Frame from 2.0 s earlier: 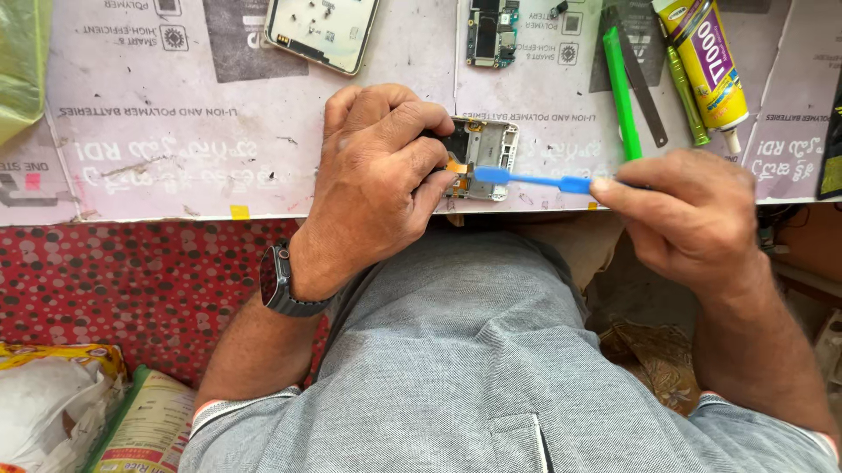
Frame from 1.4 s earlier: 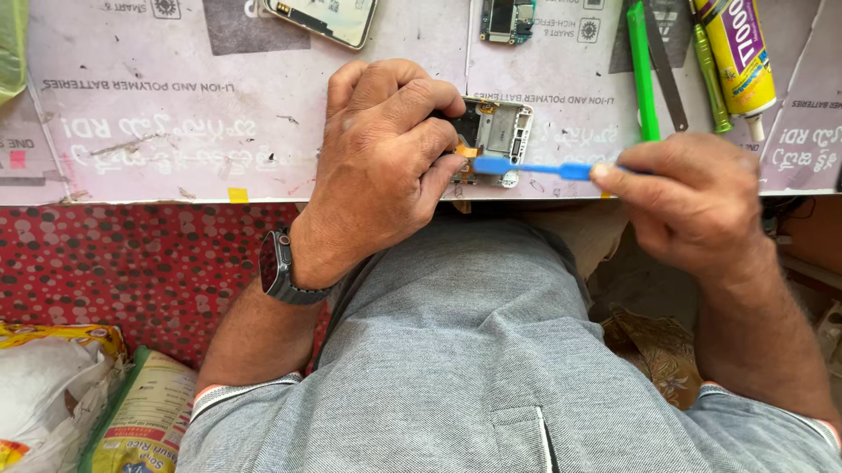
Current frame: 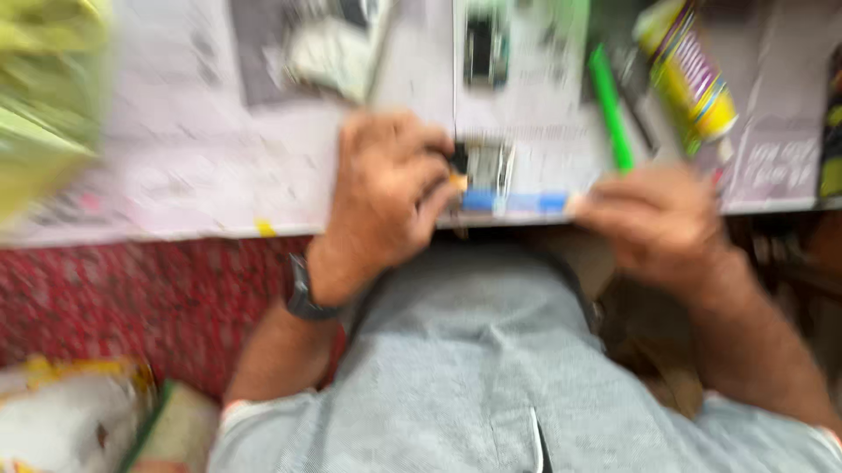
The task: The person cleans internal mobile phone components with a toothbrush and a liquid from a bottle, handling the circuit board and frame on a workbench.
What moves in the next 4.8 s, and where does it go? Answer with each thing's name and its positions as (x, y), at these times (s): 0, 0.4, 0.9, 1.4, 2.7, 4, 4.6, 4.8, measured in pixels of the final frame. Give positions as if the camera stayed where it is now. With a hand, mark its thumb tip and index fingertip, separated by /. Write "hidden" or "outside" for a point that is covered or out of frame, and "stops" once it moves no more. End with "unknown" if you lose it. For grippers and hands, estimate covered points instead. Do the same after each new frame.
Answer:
blue toothbrush: (553, 202) (544, 190) (542, 193) (552, 187) (542, 196) (598, 196) (578, 190) (590, 175)
left hand: (456, 192)/(439, 187) (456, 175)/(444, 169) (457, 175)/(448, 167) (451, 179)/(438, 178) stops
right hand: (592, 209)/(581, 208) (586, 203)/(568, 192) (587, 206)/(569, 195) (595, 196)/(576, 190) (578, 196)/(565, 196) (624, 202)/(614, 198) (618, 196)/(602, 192) (614, 180)/(609, 179)

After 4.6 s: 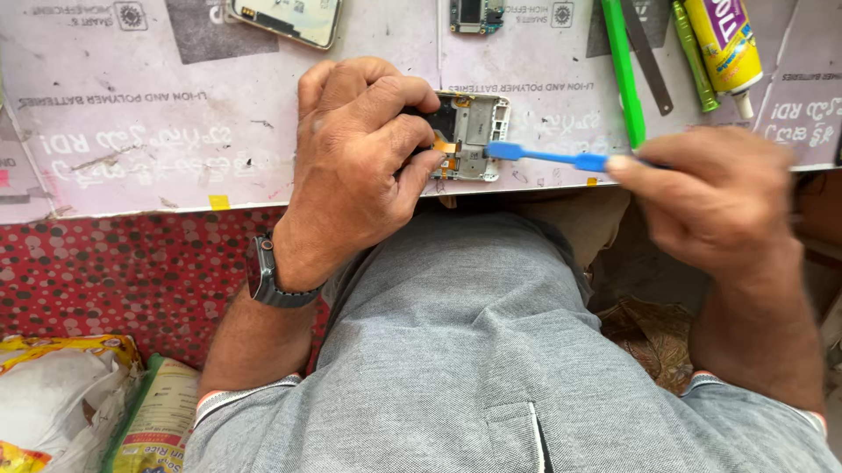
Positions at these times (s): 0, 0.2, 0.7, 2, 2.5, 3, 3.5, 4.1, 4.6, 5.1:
blue toothbrush: (589, 162) (604, 145) (586, 130) (598, 123) (592, 128) (582, 132) (594, 127) (603, 120) (578, 123) (576, 119)
right hand: (636, 167)/(618, 165) (633, 150)/(628, 150) (639, 139)/(617, 137) (633, 123)/(620, 127) (639, 135)/(616, 132) (624, 133)/(599, 134) (639, 133)/(618, 130) (637, 120)/(623, 113) (623, 129)/(596, 125) (625, 130)/(598, 130)

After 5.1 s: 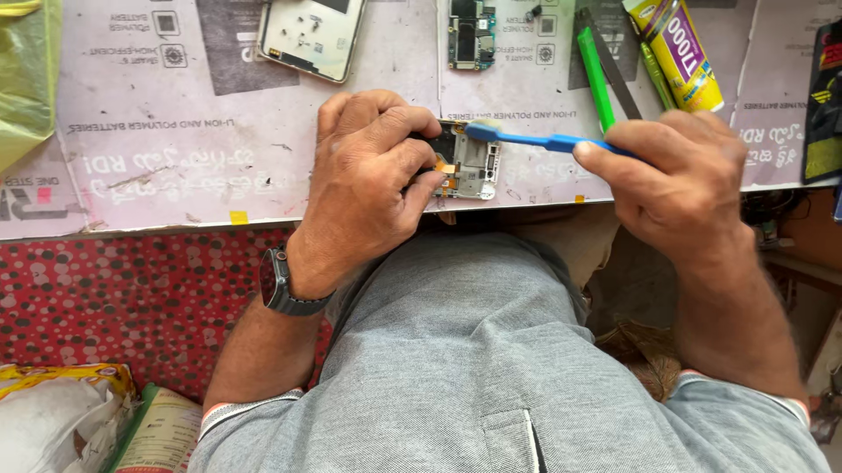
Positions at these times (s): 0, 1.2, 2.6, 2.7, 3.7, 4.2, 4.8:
blue toothbrush: (563, 143) (592, 144) (599, 147) (565, 142) (576, 153) (589, 144) (587, 150)
right hand: (607, 152)/(583, 152) (619, 147)/(607, 147) (623, 151)/(621, 146) (606, 154)/(591, 145) (614, 158)/(599, 152) (626, 146)/(609, 149) (616, 158)/(606, 155)

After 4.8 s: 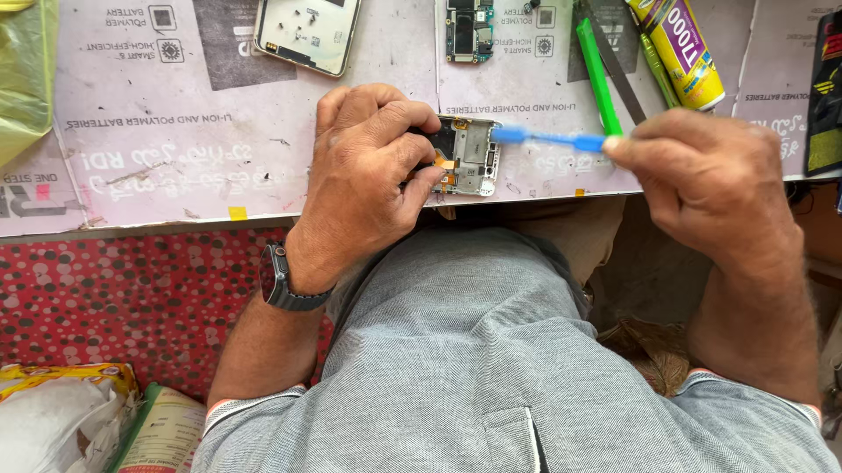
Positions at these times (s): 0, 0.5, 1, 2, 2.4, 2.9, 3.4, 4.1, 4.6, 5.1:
blue toothbrush: (588, 142) (582, 141) (595, 129) (585, 159) (564, 151) (552, 183) (556, 160) (539, 160) (543, 163) (557, 155)
left hand: (438, 170)/(428, 165) (438, 170)/(428, 165) (438, 169)/(425, 164) (438, 169)/(426, 167) (439, 170)/(426, 167) (438, 168)/(425, 165) (434, 169)/(420, 168) (431, 169)/(422, 168) (424, 166)/(420, 165) (414, 161)/(417, 165)
right hand: (618, 149)/(608, 146) (624, 143)/(606, 142) (619, 140)/(618, 135) (616, 163)/(606, 162) (598, 159)/(586, 155) (601, 191)/(576, 187) (589, 163)/(576, 164) (577, 169)/(563, 165) (576, 165)/(568, 165) (586, 159)/(580, 157)

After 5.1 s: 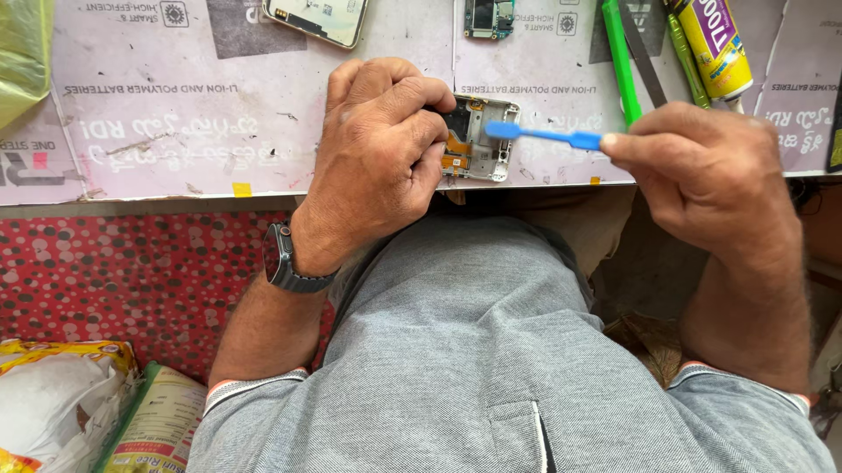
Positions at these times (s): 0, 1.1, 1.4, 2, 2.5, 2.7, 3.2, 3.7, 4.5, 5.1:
blue toothbrush: (584, 139) (585, 161) (578, 173) (578, 176) (563, 161) (564, 156) (559, 166) (560, 163) (557, 159) (558, 154)
left hand: (436, 137)/(439, 142) (432, 140)/(444, 133) (437, 138)/(446, 132) (435, 136)/(444, 130) (435, 139)/(440, 137) (433, 142)/(438, 138) (434, 139)/(440, 141) (437, 135)/(440, 133) (444, 126)/(449, 121) (446, 126)/(450, 118)
right hand: (615, 145)/(609, 142) (613, 179)/(612, 165) (613, 178)/(603, 178) (617, 187)/(608, 178) (603, 162)/(585, 164) (603, 158)/(590, 162) (601, 167)/(582, 169) (605, 168)/(593, 170) (607, 178)/(585, 167) (609, 170)/(589, 160)

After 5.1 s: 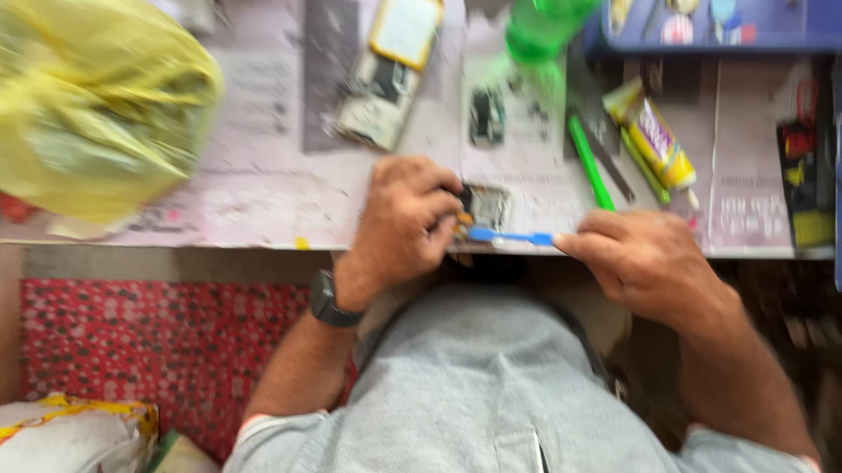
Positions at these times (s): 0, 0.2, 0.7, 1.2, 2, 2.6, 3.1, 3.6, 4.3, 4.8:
blue toothbrush: (541, 239) (563, 240) (605, 180) (561, 174) (563, 180) (567, 180) (559, 173) (560, 186) stops
green spray bottle: (547, 24) (547, 24) (547, 24) (547, 24) (547, 24) (547, 24) outside (668, 69) (662, 209) (621, 218)
left hand: (450, 218)/(453, 213) (454, 240)/(451, 216) (458, 239)/(452, 211) (460, 238)/(451, 206) (448, 69)/(437, 55) (497, 61)/(506, 10) (600, 18)/outside (662, 117)/(608, 58) (497, 136)/(482, 76) (484, 122)/(477, 94)
right hand: (580, 250)/(563, 243) (596, 248)/(585, 241) (621, 208)/(626, 182) (572, 205)/(576, 180) (573, 205)/(584, 203) (569, 206)/(582, 193) (554, 195)/(581, 168) (564, 144)/(761, 64) (624, 242)/(726, 138) (595, 249)/(664, 155)

